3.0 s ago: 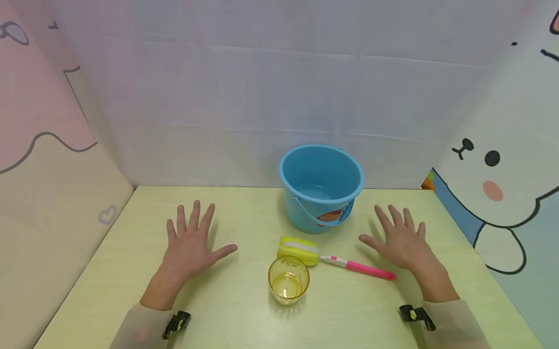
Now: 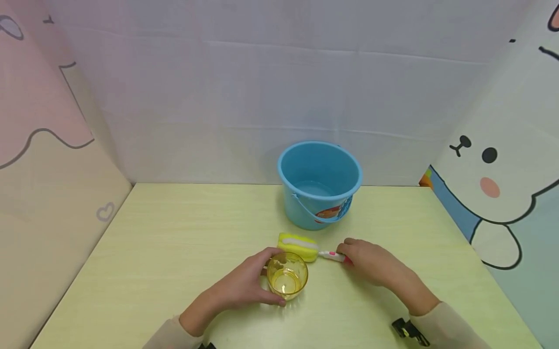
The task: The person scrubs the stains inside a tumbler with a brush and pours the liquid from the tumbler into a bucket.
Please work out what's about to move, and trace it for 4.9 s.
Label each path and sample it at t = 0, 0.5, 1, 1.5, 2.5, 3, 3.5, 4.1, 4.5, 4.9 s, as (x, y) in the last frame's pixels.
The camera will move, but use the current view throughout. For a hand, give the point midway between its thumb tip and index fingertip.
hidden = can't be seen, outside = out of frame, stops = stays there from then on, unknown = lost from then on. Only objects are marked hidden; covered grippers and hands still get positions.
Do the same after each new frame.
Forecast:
yellow sponge brush with pink handle: (333, 255) (334, 249) (345, 235) (350, 228) (329, 235) (315, 242) (308, 248) stops
right hand: (341, 262) (345, 253) (360, 242) (372, 228) (343, 223) (325, 230) (313, 236) stops

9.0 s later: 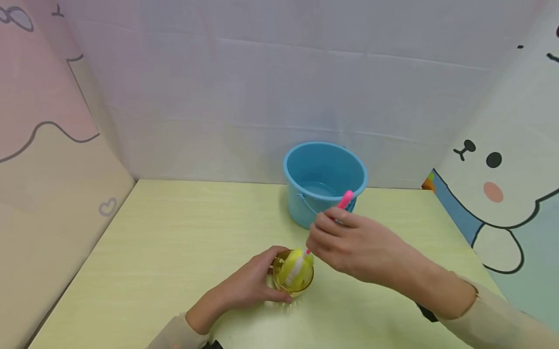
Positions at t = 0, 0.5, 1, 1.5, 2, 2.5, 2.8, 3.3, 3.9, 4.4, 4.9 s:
yellow sponge brush with pink handle: (309, 249) (304, 256) (304, 253) (309, 248) (315, 250) (315, 251) (312, 248) (314, 241) (322, 239) (329, 243) (322, 246)
right hand: (321, 239) (312, 248) (314, 239) (321, 236) (326, 241) (324, 243) (322, 240) (326, 234) (335, 234) (344, 238) (336, 240)

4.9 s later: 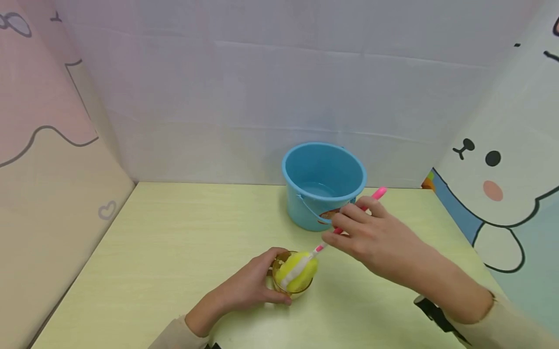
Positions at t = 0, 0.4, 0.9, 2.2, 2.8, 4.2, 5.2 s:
yellow sponge brush with pink handle: (321, 247) (317, 244) (321, 238) (333, 245) (325, 248) (326, 237) (335, 244)
right hand: (334, 241) (332, 238) (335, 233) (352, 240) (342, 241) (341, 232) (354, 240)

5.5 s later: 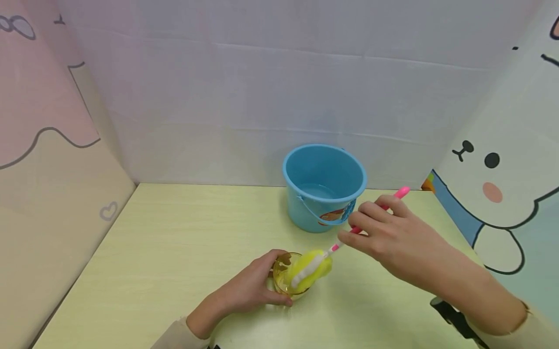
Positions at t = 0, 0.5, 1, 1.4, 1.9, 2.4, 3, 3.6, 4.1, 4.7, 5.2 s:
yellow sponge brush with pink handle: (335, 247) (329, 250) (320, 246) (319, 241) (322, 235) (328, 235) (335, 235) (341, 237) (345, 240) (347, 242) (351, 243)
right hand: (354, 243) (347, 243) (335, 240) (333, 235) (338, 231) (343, 230) (352, 230) (361, 233) (368, 236) (371, 241) (373, 241)

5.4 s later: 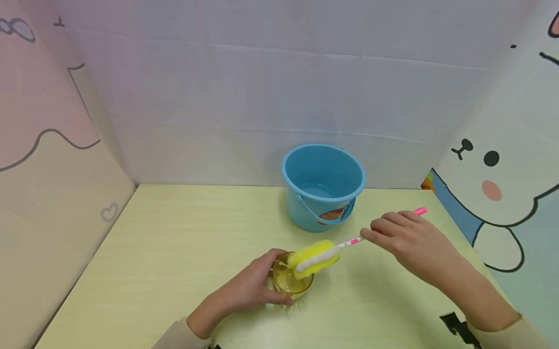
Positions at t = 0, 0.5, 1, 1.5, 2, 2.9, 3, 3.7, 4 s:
yellow sponge brush with pink handle: (352, 241) (356, 241) (361, 240) (367, 239) (372, 237) (374, 236) (374, 236) (375, 243) (374, 246)
right hand: (374, 239) (377, 239) (383, 237) (390, 236) (394, 235) (394, 237) (393, 238) (394, 245) (392, 248)

